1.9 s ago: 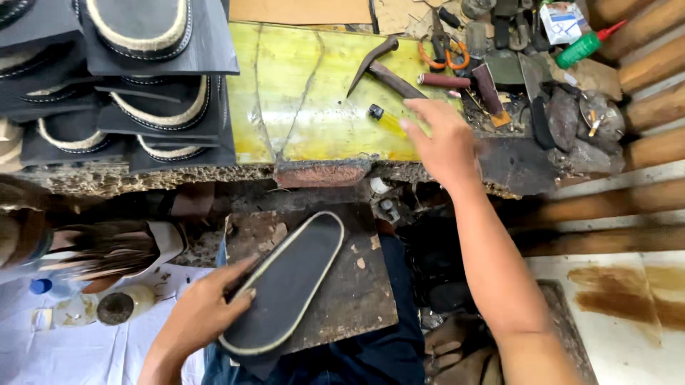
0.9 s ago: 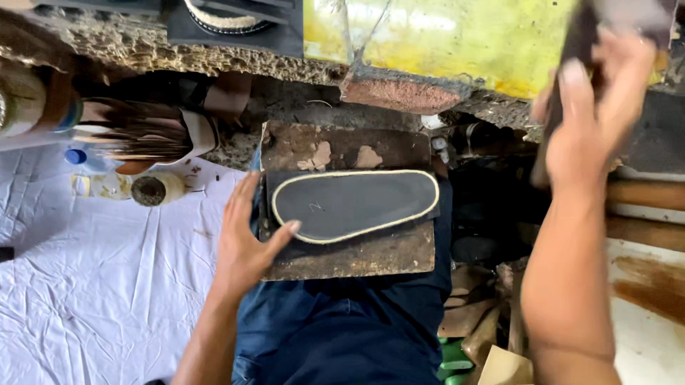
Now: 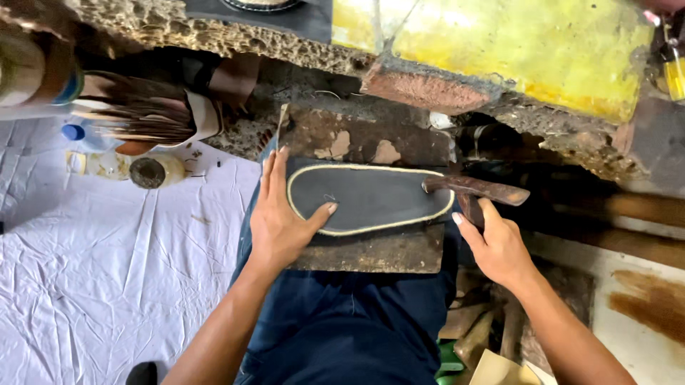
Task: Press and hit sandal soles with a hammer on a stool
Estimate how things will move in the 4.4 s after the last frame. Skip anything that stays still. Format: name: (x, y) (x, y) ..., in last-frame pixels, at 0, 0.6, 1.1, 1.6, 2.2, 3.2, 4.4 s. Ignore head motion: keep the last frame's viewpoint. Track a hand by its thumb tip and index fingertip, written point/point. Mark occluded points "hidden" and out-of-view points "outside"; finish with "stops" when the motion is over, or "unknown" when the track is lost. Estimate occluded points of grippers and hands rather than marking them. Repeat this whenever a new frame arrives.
black sandal sole with cream rope trim: (369, 199) (367, 196) (372, 202) (371, 205) (380, 201) (374, 199) (381, 208)
dark cobbler's hammer: (471, 198) (447, 202) (452, 196) (443, 203) (333, 212) (472, 223) (417, 242)
left hand: (333, 209)/(284, 147) (332, 208)/(278, 145) (337, 210)/(293, 152) (334, 248)/(310, 173) (329, 245)/(314, 172) (321, 235)/(312, 161) (330, 248)/(322, 170)
right hand: (458, 220)/(469, 212) (426, 216)/(439, 206) (443, 220)/(459, 201) (433, 211)/(419, 184) (320, 218)/(308, 190) (449, 227)/(439, 205) (398, 238)/(396, 224)

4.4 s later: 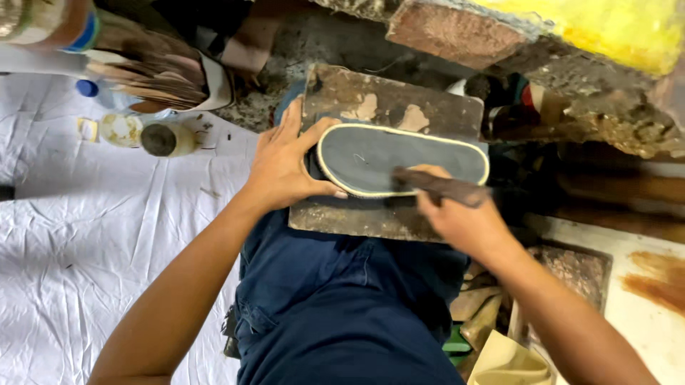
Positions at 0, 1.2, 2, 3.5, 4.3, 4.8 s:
black sandal sole with cream rope trim: (401, 161) (404, 166) (406, 197) (368, 186) (373, 181) (345, 184)
dark cobbler's hammer: (441, 189) (401, 130) (476, 237) (494, 238) (342, 116) (533, 106)
left hand: (348, 202)/(341, 122) (370, 176)/(345, 102) (410, 204)/(416, 156) (411, 224)/(428, 198) (412, 222)/(427, 199) (288, 200)/(254, 178)
right hand: (418, 193)/(415, 179) (389, 148)/(407, 161) (454, 234)/(462, 199) (476, 228)/(476, 205) (321, 135)/(297, 117) (512, 107)/(501, 120)

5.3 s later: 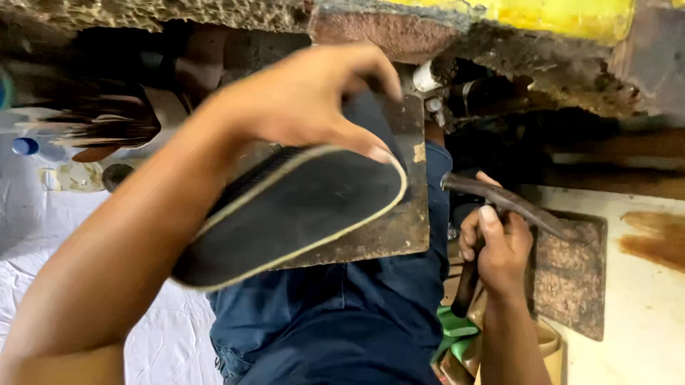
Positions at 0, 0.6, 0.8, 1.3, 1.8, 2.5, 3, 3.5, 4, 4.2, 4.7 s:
black sandal sole with cream rope trim: (294, 214) (311, 176) (308, 178) (322, 203) (344, 213) (363, 197) (372, 190) (334, 213) (205, 152) (262, 159) outside
dark cobbler's hammer: (498, 209) (466, 202) (455, 170) (475, 194) (450, 189) (239, 117) (202, 161) (315, 125) (433, 229) (435, 224) (425, 233)
left hand: (385, 154)/(398, 98) (366, 210)/(384, 176) (360, 213)/(379, 179) (349, 250)/(356, 187) (354, 253)/(368, 211) (377, 255)/(378, 211) (395, 246)/(387, 204) (337, 266)/(354, 189) (207, 218)/(162, 152) (280, 220)/(239, 154) (306, 155)/(314, 110)
right hand: (486, 208)/(482, 175) (437, 203)/(439, 177) (427, 177)/(420, 153) (452, 201)/(443, 171) (433, 204)/(416, 180) (266, 135)/(251, 119) (236, 168)/(219, 148) (326, 137)/(327, 50) (403, 223)/(400, 199) (387, 214)/(389, 189) (587, 8)/outside

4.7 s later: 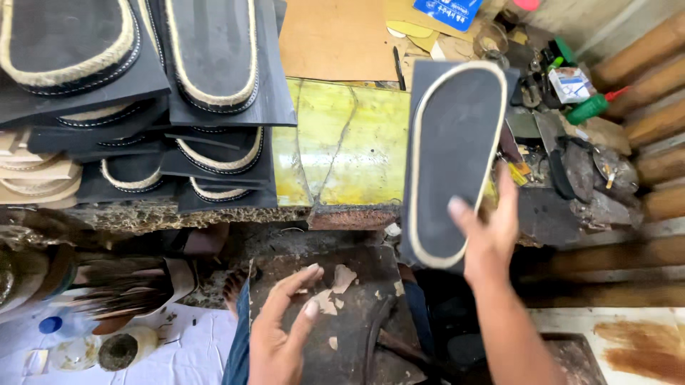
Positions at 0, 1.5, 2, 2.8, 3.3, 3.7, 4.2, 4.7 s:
black sandal sole with cream rope trim: (455, 160) (405, 113) hidden hidden hidden hidden hidden hidden
black rope-trimmed sole on wide rubber sheet: (219, 51) (315, 338) (300, 332) (286, 333) (295, 331) (296, 318) (307, 333) (328, 327)
dark cobbler's hammer: (401, 348) (405, 347) (493, 325) (365, 276) (432, 314) (463, 350) (309, 348) (420, 308)
left hand: (313, 299)/(316, 268) (295, 344)/(290, 295) (337, 382)/(330, 337) (321, 365)/(334, 340) (303, 384)/(275, 329) (295, 376)/(282, 319) (295, 370)/(286, 315) (301, 373)/(292, 319)
right hand: (454, 204)/(505, 167) (384, 364)/(391, 336) (488, 333)/(483, 324) (362, 296)/(361, 286) (423, 331)/(423, 321) (425, 354)/(410, 333) (277, 356)/(271, 343) (386, 313)/(391, 306)

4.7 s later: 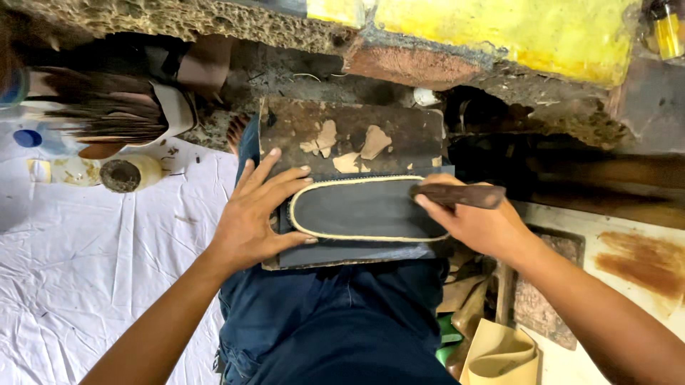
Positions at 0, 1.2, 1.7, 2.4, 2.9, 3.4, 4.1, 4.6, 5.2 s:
black rope-trimmed sole on wide rubber sheet: (369, 211) (375, 212) (375, 207) (344, 209) (359, 203) (333, 207) (331, 194) (331, 186) (328, 198)
dark cobbler's hammer: (458, 196) (464, 237) (513, 241) (464, 187) (303, 140) (431, 113) (465, 290) (409, 258) (475, 190)
left hand: (317, 241)/(310, 184) (321, 246)/(312, 189) (397, 247)/(426, 213) (349, 237)/(389, 216) (373, 229)/(393, 211) (355, 223)/(381, 185) (334, 249)/(319, 200) (360, 239)/(350, 178) (376, 206)/(341, 144)
right hand: (424, 197)/(428, 189) (425, 229)/(428, 217) (486, 227)/(484, 204) (427, 191)/(420, 176) (279, 165)/(264, 158) (402, 114)/(392, 80) (428, 276)/(428, 250) (377, 242)/(382, 214) (443, 176)/(438, 159)

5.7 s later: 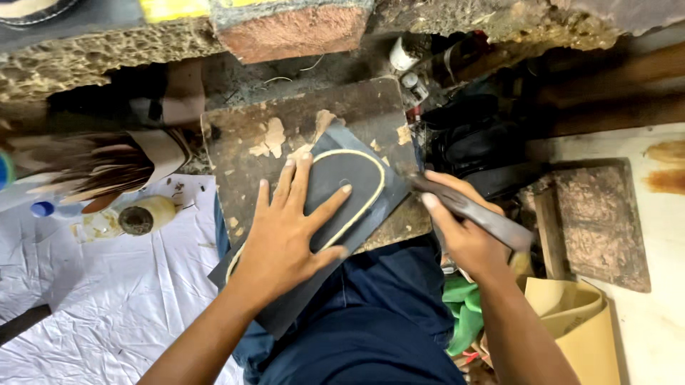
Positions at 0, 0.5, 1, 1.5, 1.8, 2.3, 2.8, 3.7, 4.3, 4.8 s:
black rope-trimmed sole on wide rubber sheet: (308, 222) (296, 210) (300, 221) (317, 214) (308, 210) (307, 218) (306, 225) (281, 194) (271, 183) (296, 195)
dark cobbler's hammer: (469, 212) (420, 160) (369, 119) (440, 217) (416, 180) (445, 195) (429, 237) (523, 234) (407, 145) (479, 175)
left hand: (347, 251)/(347, 188) (333, 231)/(337, 179) (337, 239)/(340, 189) (351, 235)/(355, 186) (346, 231)/(351, 183) (343, 238)/(347, 188) (342, 237)/(344, 188) (350, 230)/(310, 147) (349, 204)/(315, 142) (372, 208)/(330, 144)
right hand: (428, 198)/(429, 176) (381, 157)/(378, 139) (336, 141)/(330, 125) (402, 206)/(403, 180) (389, 193)/(385, 176) (404, 191)/(400, 171) (383, 234)/(378, 217) (506, 211)/(503, 179) (370, 148)/(366, 136) (444, 160)/(435, 139)

